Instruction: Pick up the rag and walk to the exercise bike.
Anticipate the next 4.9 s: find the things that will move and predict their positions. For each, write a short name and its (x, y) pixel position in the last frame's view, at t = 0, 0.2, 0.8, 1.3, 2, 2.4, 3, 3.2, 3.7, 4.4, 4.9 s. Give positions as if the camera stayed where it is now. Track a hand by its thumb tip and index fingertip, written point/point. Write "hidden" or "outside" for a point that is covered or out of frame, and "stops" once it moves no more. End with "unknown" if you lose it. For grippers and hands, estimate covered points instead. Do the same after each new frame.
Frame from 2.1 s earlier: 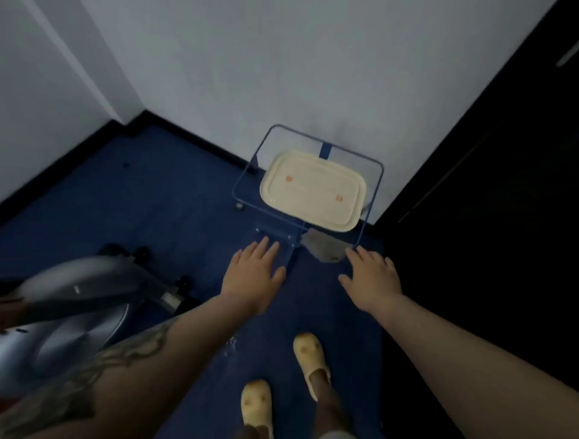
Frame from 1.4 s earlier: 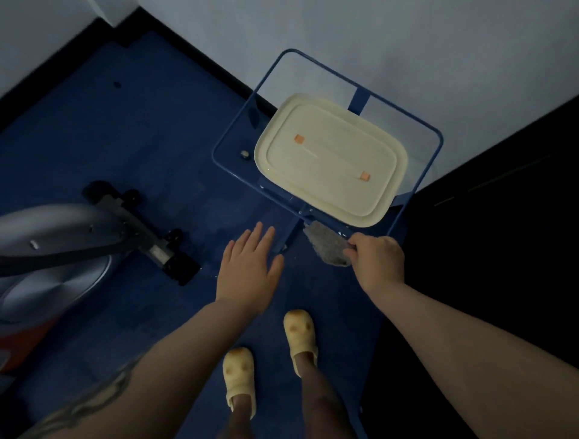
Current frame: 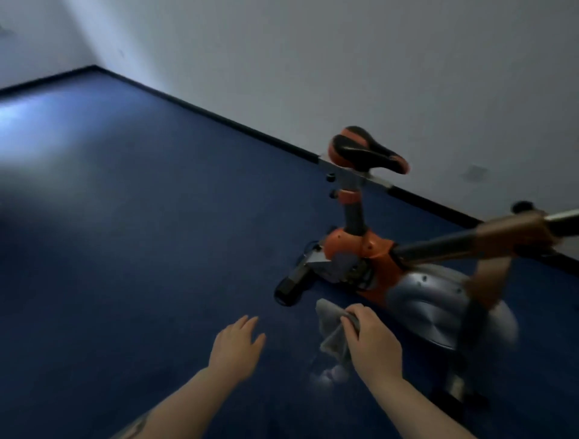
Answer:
gray cleaning rag: (334, 329) (298, 284) (251, 186) (246, 141) (306, 114) (336, 104) (392, 114) (416, 114) (482, 124) outside outside
left hand: (264, 330)/(256, 311) (237, 296)/(232, 287) (221, 181)/(221, 181) (225, 137)/(228, 139) (294, 105)/(297, 108) (332, 96)/(336, 100) (393, 112)/(397, 119) (416, 114)/(422, 121) (489, 129)/(496, 139) outside outside
right hand: (343, 314)/(343, 321) (305, 270)/(305, 274) (252, 175)/(254, 179) (251, 131)/(251, 134) (311, 108)/(310, 109) (342, 100)/(340, 103) (400, 114)/(397, 114) (423, 114)/(419, 116) (488, 126)/(482, 128) outside outside

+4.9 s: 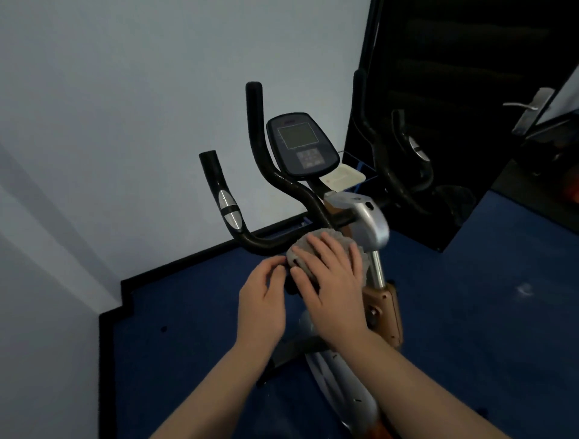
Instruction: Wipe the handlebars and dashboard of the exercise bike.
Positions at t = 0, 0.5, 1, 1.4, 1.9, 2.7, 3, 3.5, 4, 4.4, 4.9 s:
gray cleaning rag: (324, 249) (327, 251) (329, 262) (319, 264) (319, 266) (335, 275) (344, 280) (290, 256) (303, 279) (337, 278) (373, 216)
left hand: (280, 265)/(292, 257) (281, 264)/(298, 252) (284, 266)/(295, 252) (285, 266)/(296, 250) (286, 268)/(296, 251) (289, 268)/(296, 251) (289, 266)/(296, 253) (259, 271)/(276, 262) (278, 270)/(295, 258) (282, 267)/(294, 253) (275, 236)/(284, 222)
right hand: (298, 265)/(296, 247) (302, 276)/(296, 253) (326, 299)/(312, 275) (317, 269)/(316, 244) (320, 253)/(322, 231) (345, 262)/(340, 254) (359, 266)/(353, 261) (282, 263)/(275, 244) (307, 295)/(296, 269) (355, 280)/(332, 273) (375, 205)/(367, 192)

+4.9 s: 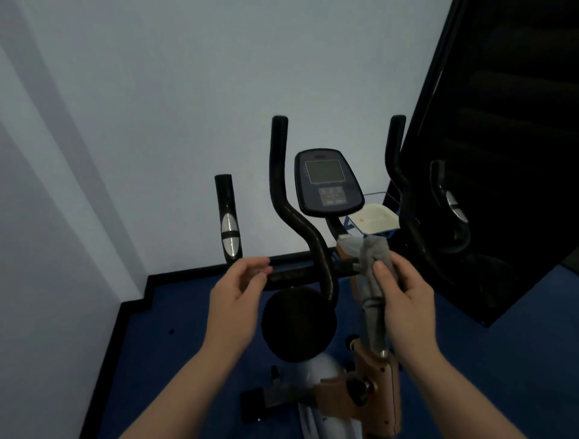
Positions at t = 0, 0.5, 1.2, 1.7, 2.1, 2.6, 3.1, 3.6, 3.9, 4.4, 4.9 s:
gray cleaning rag: (374, 276) (308, 176) (282, 148) (276, 184) (280, 201) (286, 217) (301, 230) (313, 250) (316, 262) (322, 272) (334, 258)
left hand: (262, 273)/(273, 262) (263, 151)/(274, 137) (267, 146)/(271, 120) (260, 186)/(265, 161) (270, 218)/(270, 190) (278, 230)/(278, 202) (304, 267)/(297, 229) (296, 275)/(303, 253) (292, 283)/(301, 262) stops
right hand: (377, 264)/(374, 247) (313, 147)/(322, 132) (294, 134)/(286, 140) (283, 161)/(286, 178) (280, 176)/(291, 191) (282, 199)/(296, 212) (293, 217)/(308, 224) (315, 233)/(326, 249) (323, 260)/(326, 243) (331, 281)/(330, 257) (328, 232)/(331, 221)

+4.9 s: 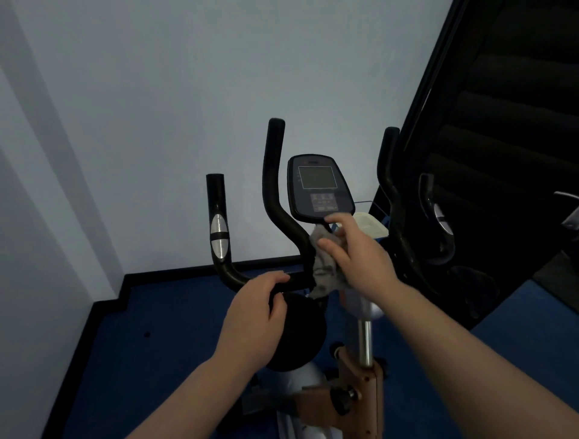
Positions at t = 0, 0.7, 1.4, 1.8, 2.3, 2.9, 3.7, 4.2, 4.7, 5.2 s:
gray cleaning rag: (326, 263) (314, 265) (333, 311) (297, 211) (267, 122) (255, 185) (295, 253) (315, 290) (357, 272) (327, 255)
left hand: (280, 291)/(292, 271) (284, 292)/(294, 272) (283, 291)/(293, 269) (233, 193)/(244, 172) (231, 181)/(240, 169) (227, 191)/(231, 169) (283, 265)/(286, 234) (274, 278)/(279, 251) (310, 261)/(306, 230) (309, 268)/(307, 237)
right hand: (321, 237)/(324, 226) (311, 278)/(310, 262) (332, 293)/(330, 282) (294, 200)/(294, 178) (268, 126)/(271, 112) (253, 188)/(255, 183) (295, 260)/(292, 255) (311, 295)/(303, 293) (362, 262)/(362, 254) (330, 258)/(326, 253)

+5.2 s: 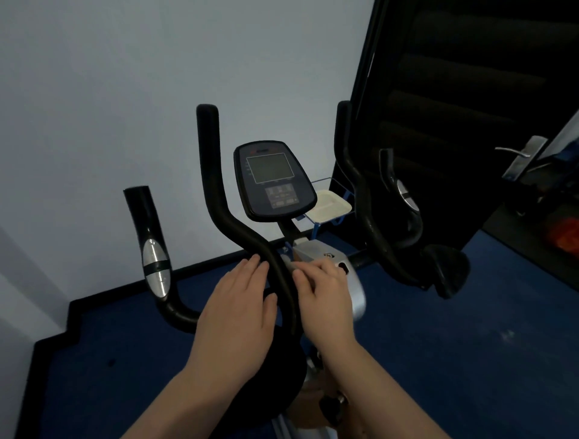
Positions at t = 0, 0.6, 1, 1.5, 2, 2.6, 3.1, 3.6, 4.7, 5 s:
gray cleaning rag: (294, 262) (269, 284) (245, 271) (200, 291) (152, 305) (120, 218) (155, 217) (161, 300) (196, 313) (232, 303)
left hand: (274, 287)/(267, 247) (185, 238)/(203, 206) (149, 204)/(169, 192) (143, 213)/(169, 200) (126, 202)/(154, 188) (98, 202)/(126, 175) (95, 213)/(131, 182) (109, 219)/(137, 185) (145, 279)/(175, 285) (145, 278)/(174, 284)
right hand: (298, 266)/(292, 259) (270, 262)/(264, 250) (243, 273)/(246, 267) (203, 287)/(210, 282) (175, 269)/(184, 265) (132, 198)/(155, 178) (139, 252)/(151, 216) (163, 314)/(185, 276) (212, 311)/(247, 311) (247, 301)/(272, 302)

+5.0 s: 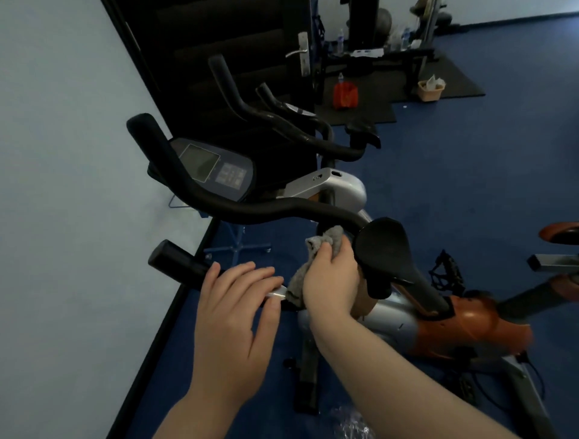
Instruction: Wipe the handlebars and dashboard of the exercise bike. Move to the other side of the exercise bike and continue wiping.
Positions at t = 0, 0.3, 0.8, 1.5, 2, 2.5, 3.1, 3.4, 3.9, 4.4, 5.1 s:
gray cleaning rag: (315, 258) (315, 258) (311, 285) (229, 320) (206, 274) (147, 271) (228, 276) (252, 290) (330, 325) (424, 366) outside
left hand: (274, 293)/(284, 280) (273, 291)/(285, 279) (247, 289)/(255, 268) (169, 293)/(160, 238) (136, 291)/(148, 244) (161, 312)/(148, 272) (203, 314)/(172, 273) (227, 313)/(192, 272) (305, 352)/(272, 314) (387, 365)/(378, 333) outside
right hand: (330, 238)/(335, 228) (329, 235)/(335, 221) (331, 260)/(327, 257) (251, 290)/(231, 300) (198, 231)/(183, 238) (131, 268)/(127, 267) (228, 267)/(203, 233) (237, 274)/(246, 265) (324, 343)/(305, 308) (433, 355)/(412, 327) outside

